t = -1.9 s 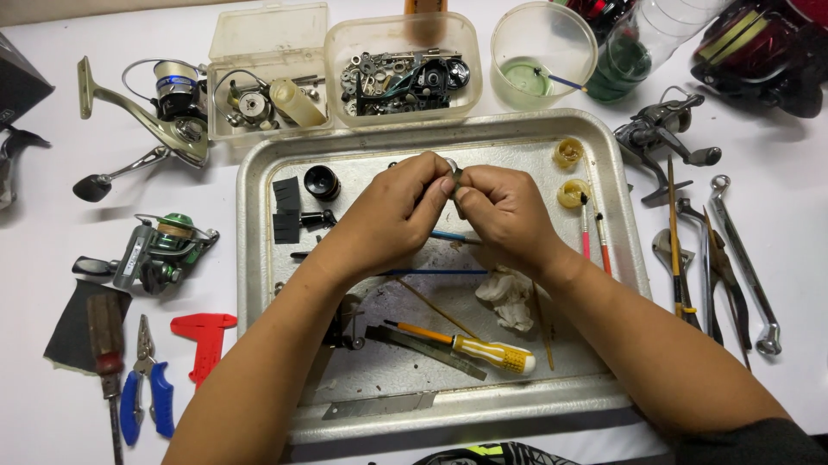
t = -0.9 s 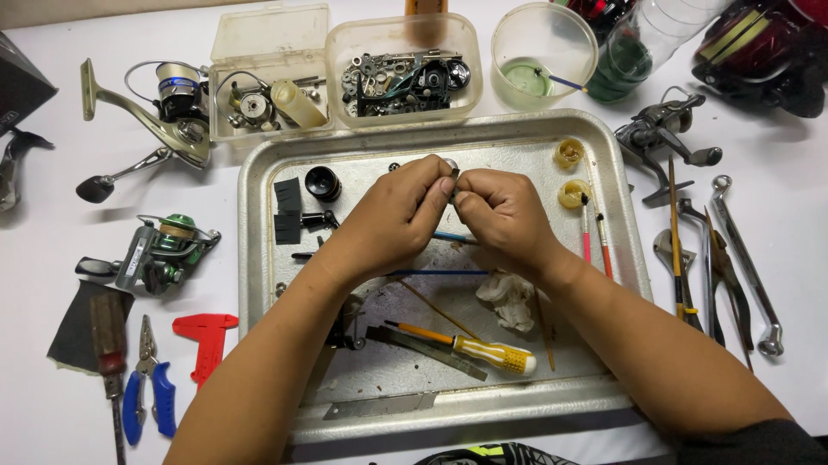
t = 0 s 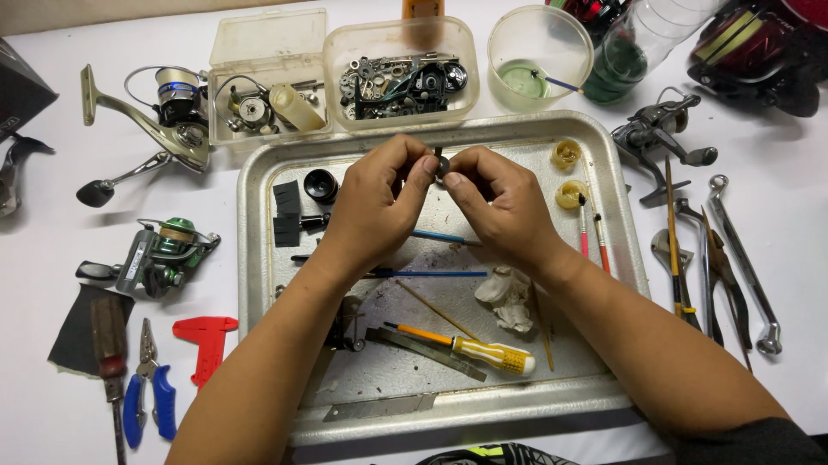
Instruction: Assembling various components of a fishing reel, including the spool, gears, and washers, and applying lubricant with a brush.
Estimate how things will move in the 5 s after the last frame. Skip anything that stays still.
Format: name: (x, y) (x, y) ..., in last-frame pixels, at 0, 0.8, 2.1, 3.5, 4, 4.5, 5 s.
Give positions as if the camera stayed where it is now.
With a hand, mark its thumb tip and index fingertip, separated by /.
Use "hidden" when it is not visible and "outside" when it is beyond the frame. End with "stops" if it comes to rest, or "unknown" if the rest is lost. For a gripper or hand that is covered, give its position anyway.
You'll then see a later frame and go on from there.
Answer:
small round metal washer: (441, 167) (444, 170) (448, 171) (444, 169) (402, 152) stops
small dark sandpaper strip: (437, 154) (443, 167) (448, 175) (440, 164) (394, 130) stops
pink-handled paintbrush: (583, 234) (583, 234) (583, 234) (583, 234) (583, 234) (590, 252) (647, 241)
left hand: (431, 158)/(435, 168) (435, 170)/(439, 175) (442, 177)/(449, 190) (431, 169)/(437, 182) (392, 144)/(395, 161) (388, 139)/(402, 155) (395, 146)/(393, 164)
right hand: (456, 170)/(446, 180) (455, 170)/(446, 195) (451, 188)/(460, 217) (446, 178)/(454, 208) (604, 258)/(596, 243) (588, 259)/(583, 258) (633, 240)/(638, 243)

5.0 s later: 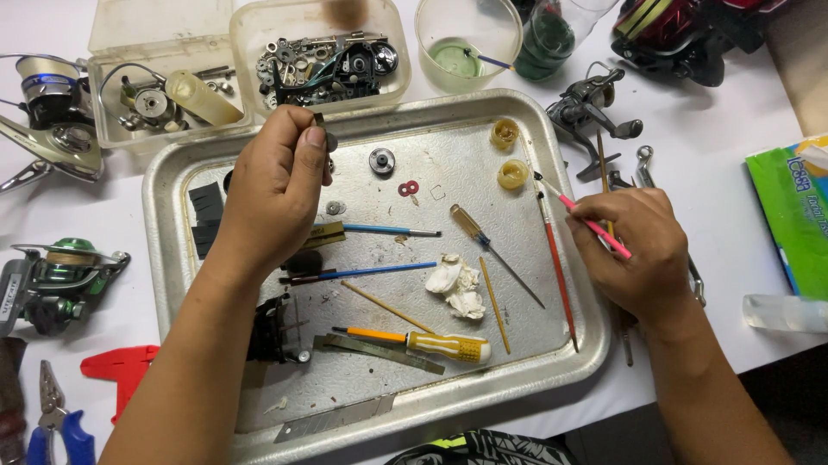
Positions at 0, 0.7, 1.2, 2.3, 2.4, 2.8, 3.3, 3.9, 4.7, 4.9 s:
pink-handled paintbrush: (583, 217) (570, 206) (579, 183) (572, 180) (573, 178) (565, 177) (559, 204) (533, 229) (491, 223) (491, 223)
left hand: (318, 135)/(319, 154) (317, 135)/(321, 155) (319, 134)/(320, 156) (322, 137)/(323, 159) (322, 137)/(324, 160) (322, 137)/(323, 159) (322, 137)/(323, 159) (321, 137)/(333, 150) (326, 137)/(330, 151) (327, 132)/(337, 143)
right hand: (572, 215)/(577, 218) (560, 208)/(561, 205) (572, 188)/(569, 178) (562, 184)/(563, 176) (565, 183)/(566, 174) (558, 181)/(559, 172) (554, 206)/(553, 200) (532, 255)/(529, 227) (378, 160)/(372, 154) (348, 158)/(337, 155)

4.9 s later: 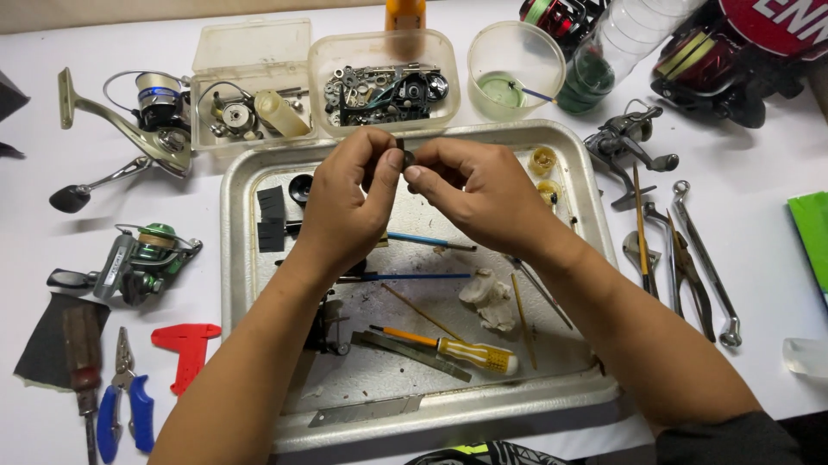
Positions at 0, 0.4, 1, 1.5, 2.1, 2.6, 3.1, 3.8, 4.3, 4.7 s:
small round metal washer: (406, 160) (428, 173) stops
small dark sandpaper strip: (399, 145) (423, 170) (429, 178) (430, 174) (434, 184) (435, 184) (436, 183) (425, 174) (433, 185) (433, 182)
left hand: (395, 148)/(400, 158) (419, 173)/(427, 183) (424, 178)/(432, 191) (422, 176)/(430, 187) (429, 183)/(430, 198) (428, 186)/(430, 200) (430, 187)/(429, 203) (420, 177)/(422, 183) (426, 189)/(431, 193) (428, 187)/(433, 199)
right hand: (410, 171)/(399, 168) (431, 176)/(426, 199) (438, 185)/(440, 209) (440, 182)/(436, 205) (437, 193)/(445, 219) (439, 196)/(450, 220) (442, 195)/(454, 220) (435, 179)/(436, 206) (443, 186)/(453, 215) (439, 190)/(449, 219)

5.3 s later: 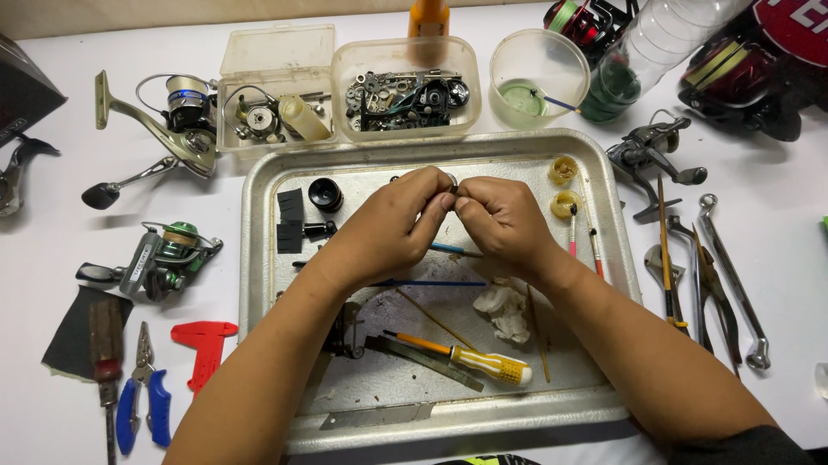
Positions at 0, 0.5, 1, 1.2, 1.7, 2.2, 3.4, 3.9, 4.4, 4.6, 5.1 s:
right hand: (461, 194)/(475, 225) (459, 197)/(475, 227) (459, 182)/(457, 210) (458, 183)/(455, 210) (459, 194)/(464, 222) (459, 200)/(471, 228) stops

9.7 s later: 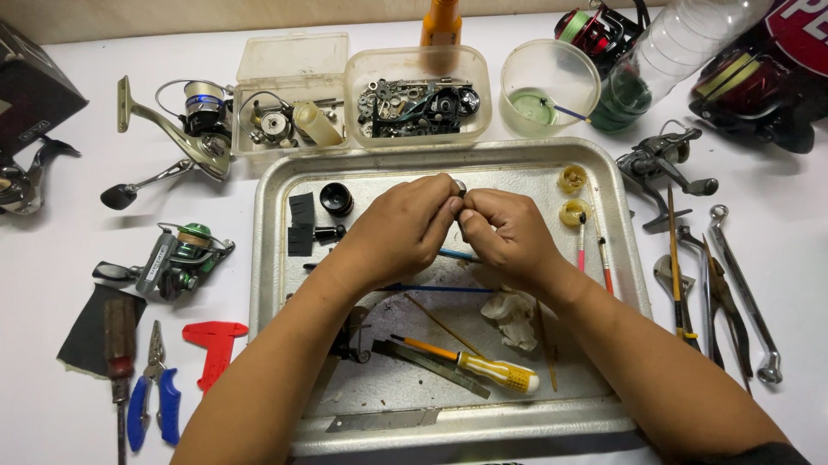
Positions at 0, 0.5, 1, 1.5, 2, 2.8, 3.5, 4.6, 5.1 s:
small round metal washer: (459, 189) (459, 189) (460, 188) (460, 188) (472, 197) (475, 196) (478, 231) hidden (481, 231)
small dark sandpaper strip: (462, 194) (462, 195) (463, 196) (463, 195) (439, 169) (401, 145) (394, 142) (402, 140) (446, 168)
left hand: (456, 198)/(454, 212) (457, 200)/(457, 211) (457, 199)/(453, 215) (459, 201)/(459, 214) (439, 174)/(440, 184) (397, 152)/(404, 162) (389, 147)/(394, 158) (394, 144)/(403, 147) (441, 175)/(446, 170)
right hand: (463, 206)/(469, 235) (464, 207)/(474, 233) (462, 209)/(473, 237) (467, 207)/(476, 236) (481, 195)/(479, 225) (482, 195)/(494, 206) (476, 222)/(470, 214) (414, 217)/(413, 210) (461, 185)/(464, 173)

